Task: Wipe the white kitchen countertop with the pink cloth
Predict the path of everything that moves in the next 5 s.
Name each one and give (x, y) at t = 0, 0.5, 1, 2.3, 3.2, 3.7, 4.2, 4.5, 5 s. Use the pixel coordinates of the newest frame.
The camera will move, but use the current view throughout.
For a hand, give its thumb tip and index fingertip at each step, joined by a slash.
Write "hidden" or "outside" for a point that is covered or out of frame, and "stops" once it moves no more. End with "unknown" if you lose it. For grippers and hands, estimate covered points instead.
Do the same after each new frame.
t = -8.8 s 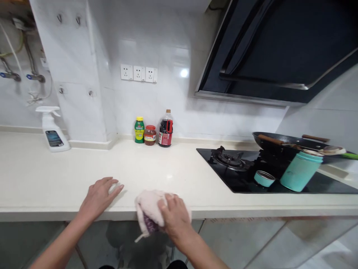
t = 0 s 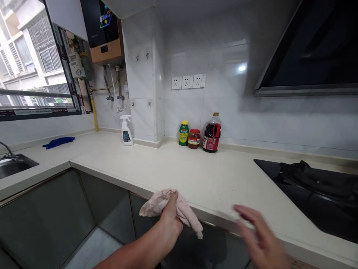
pink cloth: (171, 208) (170, 204) (159, 199) (327, 266) (281, 244) (313, 257) outside outside (287, 215)
left hand: (176, 193)/(177, 197) (167, 205)/(170, 209) (135, 209)/(134, 205) (162, 174)/(160, 175) unknown
right hand: (239, 223)/(234, 209) (180, 221)/(174, 201) (150, 193)/(145, 184) (333, 263)/(336, 237) (298, 246)/(285, 222) unknown

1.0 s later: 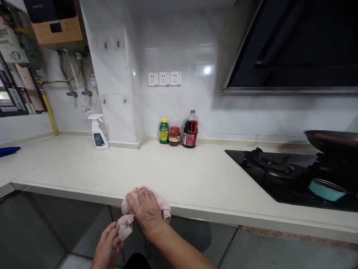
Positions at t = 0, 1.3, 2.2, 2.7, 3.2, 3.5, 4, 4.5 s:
pink cloth: (145, 208) (286, 231) (257, 224) (277, 227) (297, 231) (286, 238) (257, 196) (223, 186)
left hand: (118, 226)/(117, 222) (147, 179)/(144, 180) unknown
right hand: (135, 203)/(128, 194) (289, 227)/(289, 206) (268, 221)/(258, 204) unknown

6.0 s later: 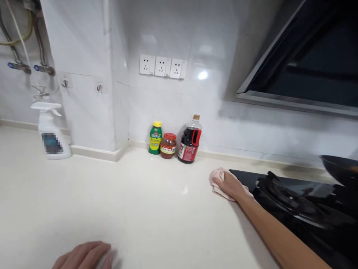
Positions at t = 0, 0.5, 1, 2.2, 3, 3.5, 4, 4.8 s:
pink cloth: (223, 184) (150, 192) (214, 188) outside outside (226, 179) (232, 185) outside
right hand: (214, 179)/(219, 177) (142, 200)/(142, 183) (212, 190)/(212, 179) outside/(275, 266) outside (225, 179)/(227, 176) (231, 188)/(235, 184) outside

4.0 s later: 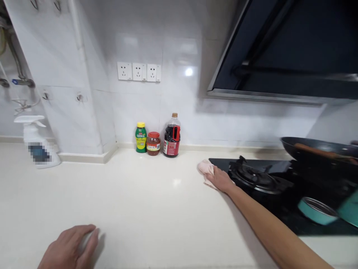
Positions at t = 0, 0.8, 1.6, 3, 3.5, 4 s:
pink cloth: (208, 172) outside (215, 230) (236, 215) (181, 171) (134, 167)
right hand: (207, 174)/(211, 170) outside (211, 233)/(211, 223) (234, 212)/(236, 198) (175, 168)/(178, 163) (126, 167)/(129, 161)

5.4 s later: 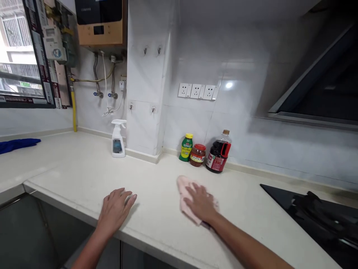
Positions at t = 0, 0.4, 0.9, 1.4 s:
pink cloth: (193, 199) (181, 212) (291, 255) (172, 239)
right hand: (186, 199)/(187, 189) (182, 214)/(177, 202) (282, 253)/(279, 238) (157, 242)/(164, 217)

